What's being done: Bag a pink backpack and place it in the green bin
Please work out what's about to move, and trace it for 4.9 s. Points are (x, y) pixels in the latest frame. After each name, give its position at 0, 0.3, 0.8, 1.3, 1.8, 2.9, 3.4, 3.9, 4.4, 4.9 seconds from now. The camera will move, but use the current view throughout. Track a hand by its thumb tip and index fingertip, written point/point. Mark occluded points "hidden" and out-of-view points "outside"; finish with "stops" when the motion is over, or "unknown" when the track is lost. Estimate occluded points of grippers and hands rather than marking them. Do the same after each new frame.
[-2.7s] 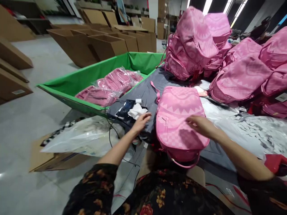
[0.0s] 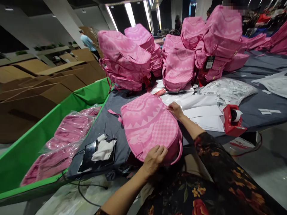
pink patterned backpack: (150, 128) (147, 125) (146, 121) (151, 120) (149, 119) (147, 122) (143, 121) (140, 122) (138, 120) (140, 121)
left hand: (162, 149)/(165, 150) (171, 156)/(172, 150) (179, 138)/(179, 141) (175, 149)/(174, 142) (171, 148)/(170, 150) (166, 151)/(166, 149) unknown
right hand: (168, 107)/(169, 109) (178, 127)/(175, 125) (180, 141)/(178, 141) (170, 155)/(169, 160) (171, 156)/(171, 161) (184, 134)/(184, 133) (148, 169)/(146, 161) (132, 171)/(132, 170) (200, 119)/(205, 118) (206, 112)/(210, 117)

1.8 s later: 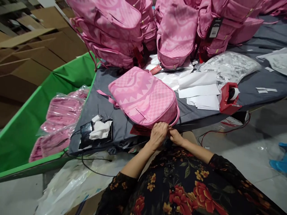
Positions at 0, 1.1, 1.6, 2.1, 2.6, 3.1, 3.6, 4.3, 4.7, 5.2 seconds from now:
pink patterned backpack: (143, 99) (141, 101) (133, 92) (135, 102) (131, 99) (133, 100) (130, 103) (130, 100) (129, 102) (127, 100)
white tissue paper sheet: hidden hidden hidden hidden (197, 101) (202, 102) (182, 134) (174, 144) (157, 141) (151, 144)
right hand: (167, 134)/(166, 138) (180, 114)/(180, 113) (142, 143)/(139, 135) (130, 147)/(130, 146) (197, 100)/(202, 99) (204, 93)/(207, 98) (179, 133)/(180, 125) (171, 136)/(173, 138) (156, 129)/(156, 131) (147, 135)/(147, 136)

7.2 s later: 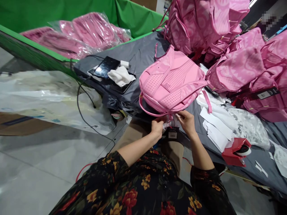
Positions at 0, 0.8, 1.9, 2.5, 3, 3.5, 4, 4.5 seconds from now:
pink patterned backpack: (172, 81) (171, 82) (173, 83) (173, 81) (175, 84) (177, 89) (175, 87) (173, 83)
white tissue paper sheet: (169, 123) (165, 124) (166, 125) (171, 124) (169, 130) stops
piece of clear tape: hidden hidden hidden hidden hidden (240, 162) (230, 166) (171, 120)
left hand: (167, 117)/(166, 116) (166, 116)/(166, 118) (170, 117)/(167, 115) (171, 117)/(171, 115) (174, 119)/(168, 120) (175, 121)/(167, 121) (175, 122)/(168, 121) (176, 121)/(172, 117)
right hand: (177, 114)/(175, 115) (169, 125)/(168, 115) (166, 121)/(166, 119) (172, 117)/(171, 119) (198, 131)/(198, 130) (243, 158)/(240, 165) (232, 159)/(232, 169) (171, 119)/(174, 122)

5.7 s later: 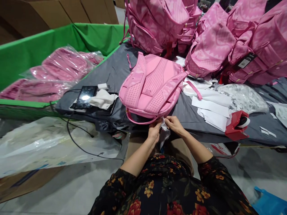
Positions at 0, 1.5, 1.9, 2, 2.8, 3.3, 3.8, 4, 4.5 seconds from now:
pink patterned backpack: (152, 86) (161, 111) (161, 111) (161, 110) (162, 107) (162, 114) (165, 109) stops
right hand: (162, 118)/(166, 124) (152, 83)/(148, 79) (132, 82)/(135, 86) (134, 84)/(138, 88) (156, 108)/(154, 112) (188, 75)/(191, 78) (187, 75)/(190, 74) (196, 71)/(198, 71) (211, 54)/(213, 59)

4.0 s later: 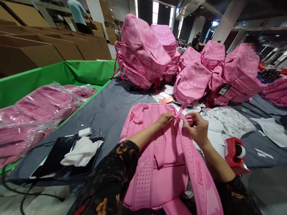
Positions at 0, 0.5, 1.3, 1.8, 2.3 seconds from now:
left hand: (176, 119)/(175, 119) (178, 117)/(179, 120) (145, 101)/(141, 107) (148, 104)/(148, 108) (149, 128)/(150, 124)
right hand: (185, 120)/(187, 118) (196, 111)/(197, 108) (158, 116)/(157, 110) (158, 115)/(158, 107) (161, 130)/(162, 124)

